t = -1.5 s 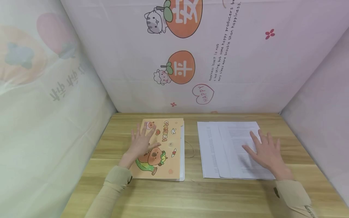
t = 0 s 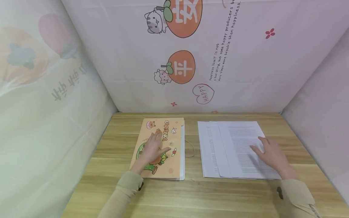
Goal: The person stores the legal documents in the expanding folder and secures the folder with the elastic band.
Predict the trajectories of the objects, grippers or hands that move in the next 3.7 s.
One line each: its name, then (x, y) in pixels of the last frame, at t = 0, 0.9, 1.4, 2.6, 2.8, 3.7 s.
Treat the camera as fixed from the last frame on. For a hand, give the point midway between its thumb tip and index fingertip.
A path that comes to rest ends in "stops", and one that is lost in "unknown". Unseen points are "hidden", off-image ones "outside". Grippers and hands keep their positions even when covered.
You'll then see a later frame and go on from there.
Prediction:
left hand: (170, 140) (176, 145) (179, 148) (182, 150) unknown
right hand: (259, 142) (266, 145) (269, 146) (274, 150) (273, 151) (273, 155)

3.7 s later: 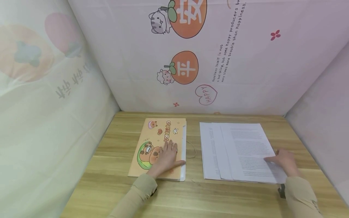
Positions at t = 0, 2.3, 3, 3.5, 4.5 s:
left hand: (184, 153) (182, 148) (181, 147) (180, 145) (175, 150)

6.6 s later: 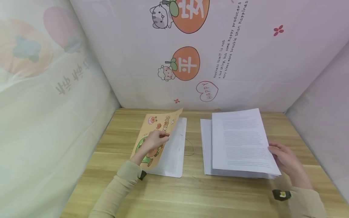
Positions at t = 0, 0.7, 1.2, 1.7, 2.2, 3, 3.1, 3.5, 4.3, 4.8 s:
white printed document: (241, 141) (229, 138) (220, 137) (210, 138) (205, 138) (195, 137) (194, 137) (193, 137) (188, 139) (186, 139)
right hand: (268, 146) (255, 143) (246, 142) (238, 141) (232, 140) (222, 138) (221, 138) (218, 138) (212, 138) (210, 139)

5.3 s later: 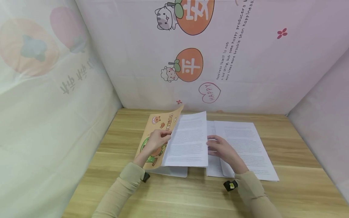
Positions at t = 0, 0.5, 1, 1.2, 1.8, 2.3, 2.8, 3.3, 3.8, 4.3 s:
white printed document: (187, 139) (185, 139) (183, 140) (183, 140) (181, 139) stops
right hand: (210, 140) (207, 140) (204, 140) (204, 140) (200, 139) (198, 139) (198, 139) (196, 138) (195, 138) (194, 142)

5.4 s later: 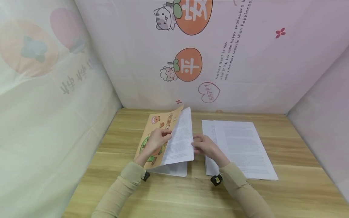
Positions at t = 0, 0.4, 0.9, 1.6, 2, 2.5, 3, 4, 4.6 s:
white printed document: (179, 139) (179, 139) (178, 139) (176, 140) (177, 140) (176, 140) (174, 143) (176, 145) (176, 145)
right hand: (194, 141) (193, 141) (191, 141) (187, 141) (190, 141) (186, 142) (183, 143) (189, 146) (202, 146)

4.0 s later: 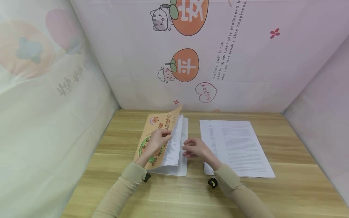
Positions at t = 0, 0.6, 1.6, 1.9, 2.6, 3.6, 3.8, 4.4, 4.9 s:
right hand: (187, 146) (200, 146) (237, 145) (245, 146) (256, 147) (260, 149) (260, 150) (259, 153) (259, 155)

